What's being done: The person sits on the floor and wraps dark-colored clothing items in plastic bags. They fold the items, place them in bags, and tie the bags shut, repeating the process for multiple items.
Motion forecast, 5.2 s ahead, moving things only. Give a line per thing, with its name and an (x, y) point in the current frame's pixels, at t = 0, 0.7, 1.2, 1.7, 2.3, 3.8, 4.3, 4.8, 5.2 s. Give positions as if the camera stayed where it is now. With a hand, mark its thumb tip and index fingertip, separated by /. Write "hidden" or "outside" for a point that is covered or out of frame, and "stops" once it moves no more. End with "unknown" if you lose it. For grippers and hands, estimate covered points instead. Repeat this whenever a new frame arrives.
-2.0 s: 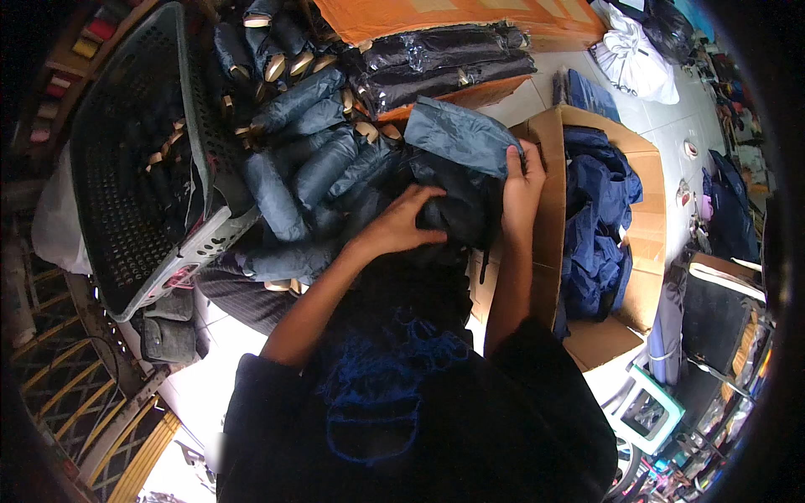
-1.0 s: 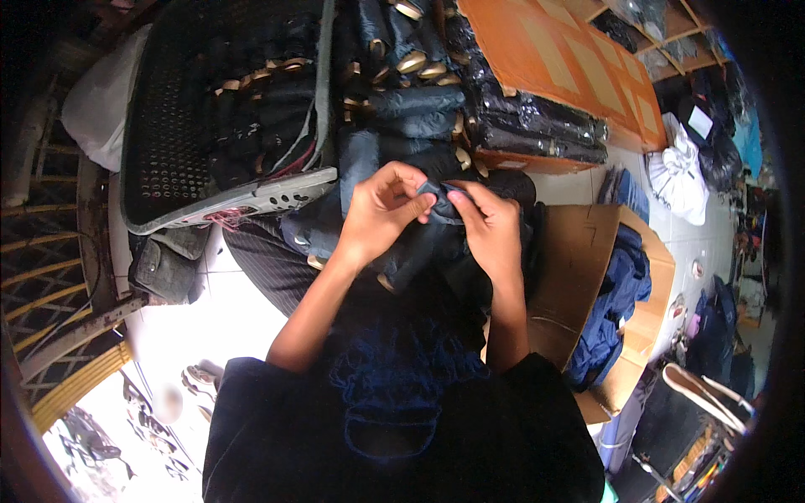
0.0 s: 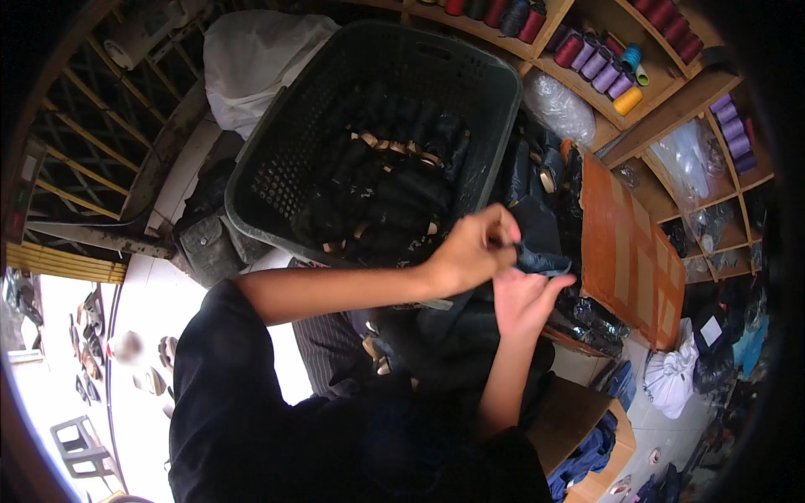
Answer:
blue-grey umbrella sleeve: (537, 244) (519, 280) (506, 275) (478, 310) (515, 274) (528, 341) (529, 315) (533, 305) (537, 314)
folded dark umbrella with tan handle: (407, 123) (407, 123) (414, 120) (555, 226) (534, 383) (545, 388) (546, 379) (532, 382) (538, 380)
left hand: (509, 254)/(513, 237) (430, 142)/(407, 126) (431, 138)/(419, 132) (518, 253)/(516, 240) (474, 303)/(485, 295) (489, 354)/(499, 352) (500, 337)/(493, 311) (518, 337)/(521, 340) (514, 351)/(522, 347)
right hand: (577, 278)/(528, 229) (550, 267)/(527, 250) (534, 284)/(549, 273) (576, 290)/(534, 258) (542, 371)/(516, 354) (497, 383)/(526, 355) (495, 371)/(532, 356) (497, 364)/(494, 352) (503, 364)/(516, 347)

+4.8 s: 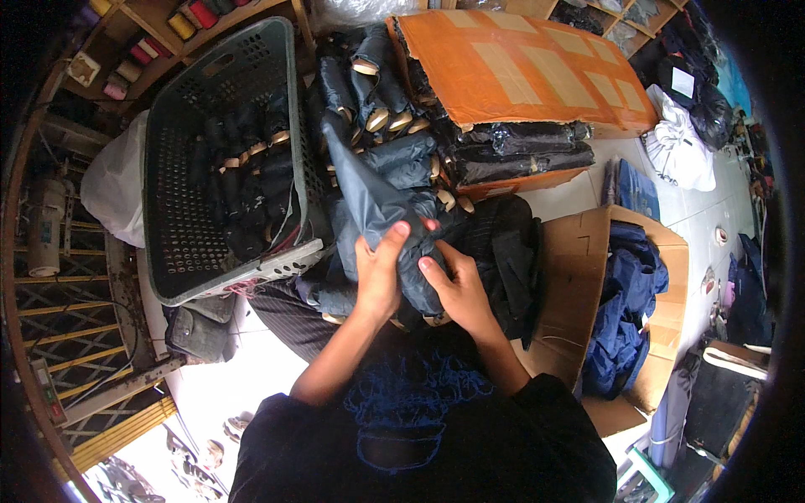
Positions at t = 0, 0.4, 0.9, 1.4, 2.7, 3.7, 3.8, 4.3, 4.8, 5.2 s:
blue-grey umbrella sleeve: (365, 189) (375, 192) (359, 170) (357, 188) (364, 200) (399, 197) stops
folded dark umbrella with tan handle: (418, 264) (420, 259) (406, 247) (390, 235) (374, 219) hidden hidden hidden hidden hidden
blue-grey umbrella sleeve: hidden hidden hidden hidden hidden (469, 249) (451, 236) (395, 202) (386, 193) (342, 202)
folded dark umbrella with tan handle: hidden hidden hidden hidden hidden hidden hidden hidden (224, 199) (220, 156)
left hand: (402, 223)/(420, 222) (417, 239)/(433, 228) (395, 211)/(396, 195) (407, 227)/(414, 218) (415, 245)/(405, 215) (451, 245)/(450, 223) (437, 226)/(433, 218) (350, 189)/(344, 181) (236, 206)/(219, 202) (224, 180)/(210, 162)
right hand: (419, 262)/(417, 250) (419, 258)/(429, 231) (403, 275)/(410, 242) (409, 264)/(401, 228) (403, 263)/(404, 226) (484, 233)/(476, 226) (474, 212)/(470, 198) (431, 176)/(444, 178) (419, 188)/(423, 183) (419, 180)/(398, 182)

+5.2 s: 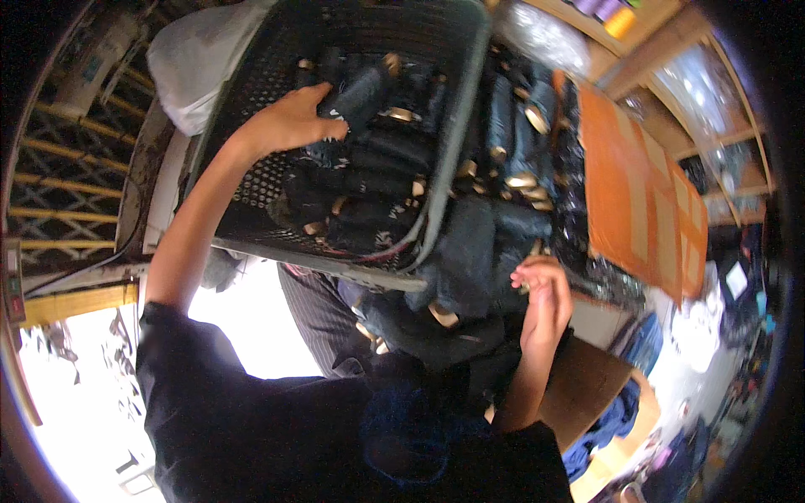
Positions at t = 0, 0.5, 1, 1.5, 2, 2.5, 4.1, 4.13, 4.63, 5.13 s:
blue-grey umbrella sleeve: (468, 254) (489, 250) (473, 249) (467, 260) (469, 272) (507, 257) (507, 282) (507, 283) (501, 277) (490, 267)
folded dark umbrella with tan handle: (352, 104) (527, 398) (448, 395) (495, 361) (487, 348) (499, 332) (498, 350) (497, 349) (495, 341) (500, 361)
left hand: (346, 136)/(334, 100) (464, 321)/(490, 300) (468, 293)/(469, 284) (471, 310)/(485, 304) (471, 316)/(478, 305) (485, 316)/(491, 311) (475, 319)/(465, 316) (475, 320)/(466, 314) (458, 298)/(462, 291) (479, 352)/(486, 311)
right hand: (552, 291)/(528, 273) (565, 353)/(529, 334) (467, 394)/(453, 361) (510, 360)/(500, 314) (476, 347)/(518, 305) (486, 346)/(522, 313) (491, 349)/(512, 319) (489, 348)/(510, 319) (479, 353)/(515, 319) (477, 386)/(523, 333)

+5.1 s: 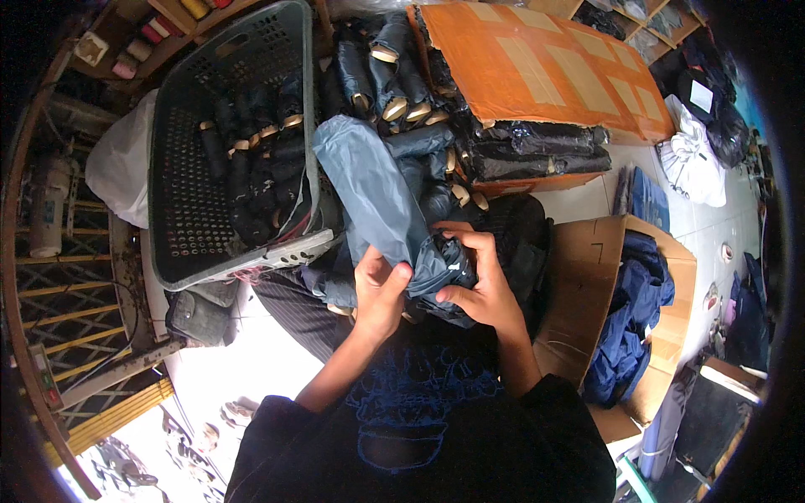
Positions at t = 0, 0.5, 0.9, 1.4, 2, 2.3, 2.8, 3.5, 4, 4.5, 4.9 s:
blue-grey umbrella sleeve: (369, 189) (386, 186) (376, 192) (373, 190) (372, 184) (364, 187) (358, 185) (365, 187) (366, 175) (374, 163) (374, 164)
folded dark umbrella with tan handle: (440, 270) (439, 262) (436, 259) (441, 249) (438, 251) (439, 255) (440, 261) (435, 267) (427, 271) stops
left hand: (403, 268)/(405, 233) (404, 263)/(382, 245) (417, 267)/(414, 266) (419, 248)/(416, 246) (413, 248)/(413, 248) (429, 255)/(341, 218) (429, 262)/(415, 221) (429, 265)/(415, 235) (432, 259)/(422, 230) (430, 249)/(425, 225) (379, 228)/(405, 217)
right hand: (430, 305)/(451, 233) (421, 283)/(445, 231) (423, 275)/(440, 233) (430, 262)/(431, 227) (428, 260)/(431, 227) (420, 271)/(427, 234) (407, 286)/(433, 241) (403, 301)/(436, 225) (415, 278)/(426, 233) (420, 280)/(431, 237) (421, 272)/(446, 222)

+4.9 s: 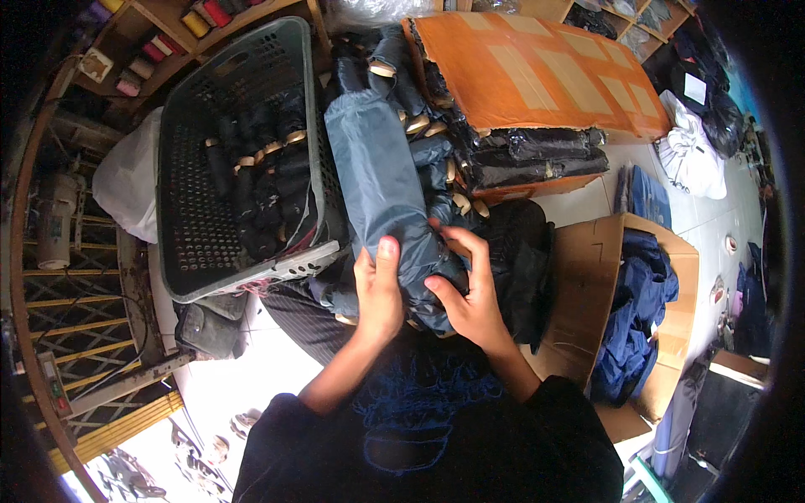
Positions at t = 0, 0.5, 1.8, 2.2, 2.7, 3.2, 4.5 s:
blue-grey umbrella sleeve: (375, 176) (360, 186) (337, 189) (360, 202) (382, 179) (374, 176) (418, 170)
left hand: (382, 237)/(407, 226) (392, 247)/(397, 227) (397, 252)/(409, 229) (427, 269)/(428, 250) (415, 270)/(336, 225) (392, 261)/(378, 247) (446, 277)/(441, 277)
right hand: (424, 278)/(446, 229) (421, 280)/(444, 243) (426, 299)/(414, 255) (413, 288)/(418, 258) (426, 264)/(409, 260) (418, 260)/(413, 262) (434, 258)/(438, 233)

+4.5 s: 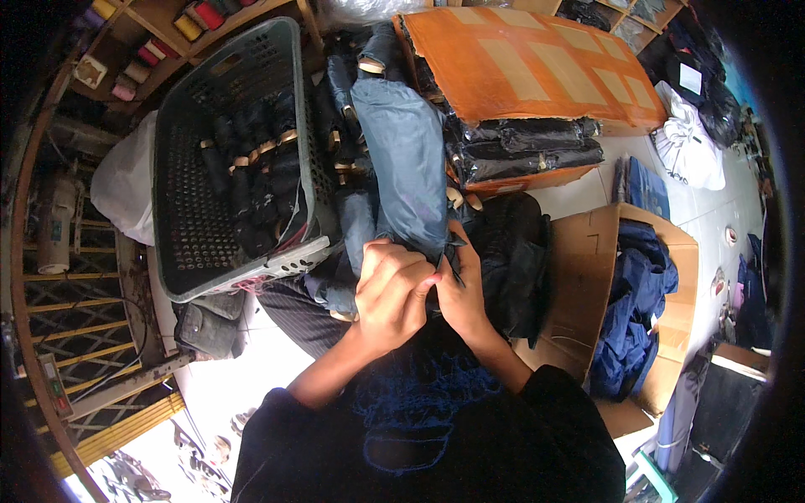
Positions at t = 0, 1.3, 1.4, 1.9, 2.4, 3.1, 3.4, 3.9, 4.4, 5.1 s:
blue-grey umbrella sleeve: (405, 163) (387, 170) (385, 168) (378, 157) (371, 169) (371, 162) (392, 155) (343, 166) (339, 166) (349, 175)
folded dark umbrella with tan handle: (434, 264) (432, 271) (430, 270) (422, 255) (417, 260) (418, 252) (438, 235) (422, 245) (406, 254) (399, 247)
left hand: (436, 270)/(430, 270) (405, 252)/(409, 245) (411, 256)/(413, 252) (393, 246)/(395, 236) (400, 251)/(402, 251) (399, 247)/(400, 233) (408, 241)/(408, 229) (407, 213)/(401, 185) (401, 213)/(397, 174) (410, 231)/(396, 190)
right hand: (425, 252)/(428, 227) (422, 249)/(422, 248) (423, 252)/(421, 249) (422, 244)/(422, 225) (413, 249)/(426, 228) (411, 251)/(429, 223) (416, 252)/(451, 210) (397, 271)/(436, 217) (401, 260)/(402, 242) (389, 276)/(395, 253)

